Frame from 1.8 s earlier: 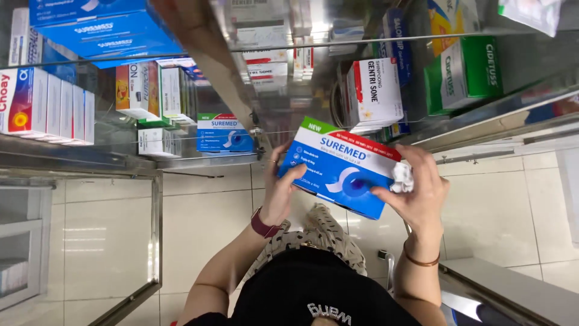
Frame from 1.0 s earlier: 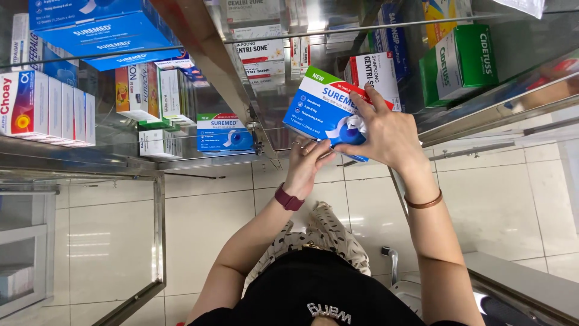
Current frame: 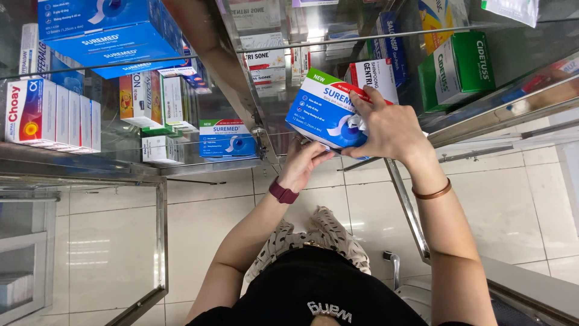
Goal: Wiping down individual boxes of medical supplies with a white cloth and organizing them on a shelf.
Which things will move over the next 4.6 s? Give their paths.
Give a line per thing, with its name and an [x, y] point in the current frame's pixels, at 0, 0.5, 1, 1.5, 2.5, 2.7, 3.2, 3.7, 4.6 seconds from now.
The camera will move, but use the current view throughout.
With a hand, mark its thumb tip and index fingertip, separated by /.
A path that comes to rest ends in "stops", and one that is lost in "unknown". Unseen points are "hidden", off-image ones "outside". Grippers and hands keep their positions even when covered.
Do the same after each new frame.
large blue Suremed carton: [331, 112] [334, 111] [342, 106] [342, 105] [344, 107] [342, 106] [334, 105] [345, 74] [344, 43]
white cloth: [358, 121] [355, 115] [436, 58] [393, 107] [415, 131] [422, 130] [414, 126] [400, 108] hidden
bunch of small blue Suremed boxes: hidden hidden [336, 114] [339, 112] [344, 113] [341, 114] [342, 134] [345, 81] hidden
left hand: [322, 144]/[322, 136] [320, 142]/[322, 131] [318, 141]/[322, 136] [333, 155]/[328, 150] [335, 125]/[292, 98] [333, 125]/[291, 95] [340, 119]/[292, 83] [338, 99]/[311, 69] [344, 55]/[361, 42]
right hand: [349, 160]/[358, 93] [353, 149]/[360, 94] [407, 66]/[445, 53] [382, 81]/[384, 89] [406, 103]/[405, 85] [405, 95]/[398, 83] [383, 119]/[375, 82] [398, 45]/[406, 59] [347, 64]/[362, 27]

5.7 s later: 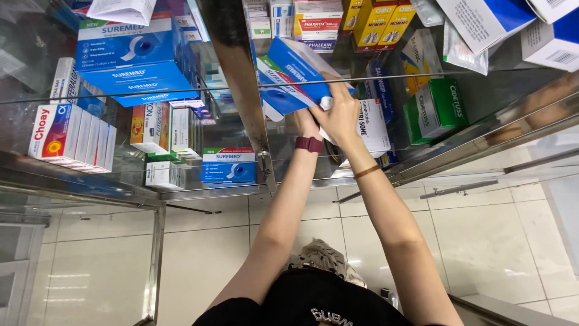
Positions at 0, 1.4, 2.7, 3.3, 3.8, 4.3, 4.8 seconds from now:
large blue Suremed carton: [297, 80] [371, 104] [368, 115] [373, 112] stops
white cloth: [326, 103] [407, 145] [388, 173] [394, 194] [396, 211] [367, 194] [389, 187]
small blue Suremed box: hidden [281, 125] [281, 125] [286, 127] [331, 174] [358, 179] [363, 179]
left hand: [295, 89]/[297, 84] [334, 110]/[301, 87] [308, 109]/[305, 98] [298, 138]/[281, 115] [330, 175]/[305, 163] [365, 205]/[332, 163] [359, 198]/[354, 169]
right hand: [306, 99]/[324, 71] [406, 82]/[401, 95] [413, 139]/[433, 122] [412, 168]/[433, 158] [438, 228]/[437, 206] [340, 207]/[366, 174] [378, 187]/[379, 167]

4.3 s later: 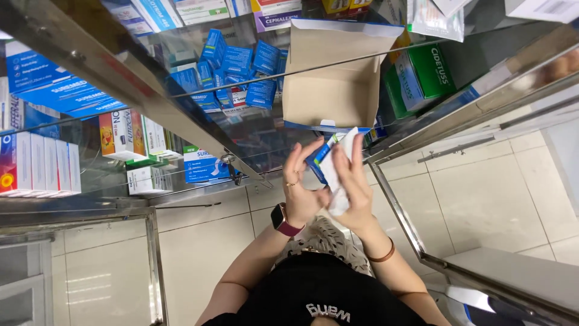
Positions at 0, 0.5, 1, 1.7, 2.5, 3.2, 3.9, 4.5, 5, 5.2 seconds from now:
white cloth: [340, 172] [365, 161] [349, 154] [373, 148] [338, 142] [359, 143] [356, 159] [332, 156] [337, 153] [355, 162]
small blue Suremed box: [325, 158] [333, 157] [330, 159] [335, 149] [299, 81] [304, 80] stops
small blue Suremed box: [261, 93] [261, 93] [261, 93] [261, 93] [261, 93] [261, 93] [336, 157] [332, 163] [330, 167] [327, 164]
left hand: [342, 183]/[298, 145] [336, 176]/[323, 147] [338, 176]/[318, 149] [343, 166]/[332, 139] [319, 91]/[303, 68] [289, 96]/[284, 88] [336, 175]/[315, 145] [308, 158]/[324, 145] [314, 159]/[324, 143] [311, 157]/[322, 156]
right hand: [314, 190]/[336, 151] [353, 163]/[354, 140] [348, 162]/[343, 150] [357, 152]/[359, 140] [339, 140]/[340, 136] [354, 136]/[358, 128] [354, 157]/[346, 150] [329, 172]/[322, 144] [333, 165]/[332, 135] [360, 156]/[346, 149]

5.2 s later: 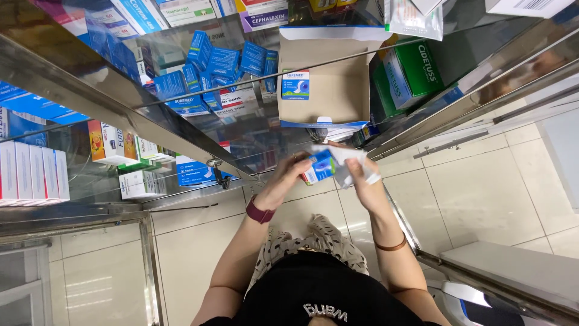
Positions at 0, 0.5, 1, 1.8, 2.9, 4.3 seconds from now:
white cloth: [348, 164] [355, 166] [367, 164] [343, 167] [328, 175] [327, 171]
small blue Suremed box: [319, 167] [333, 169] [348, 158] [319, 72] [321, 77] [321, 77]
small blue Suremed box: [188, 105] [188, 105] [188, 105] [188, 105] hidden [307, 168]
left hand: [304, 160]/[316, 158] [331, 163]/[306, 153] [345, 172]/[349, 143] [333, 80]/[332, 79] [202, 117]/[196, 92] [290, 167]/[312, 158]
right hand: [352, 158]/[340, 151] [337, 175]/[339, 164] [368, 158]/[359, 150] [359, 157]/[348, 163] [340, 164]/[333, 170] [315, 188]/[307, 161]

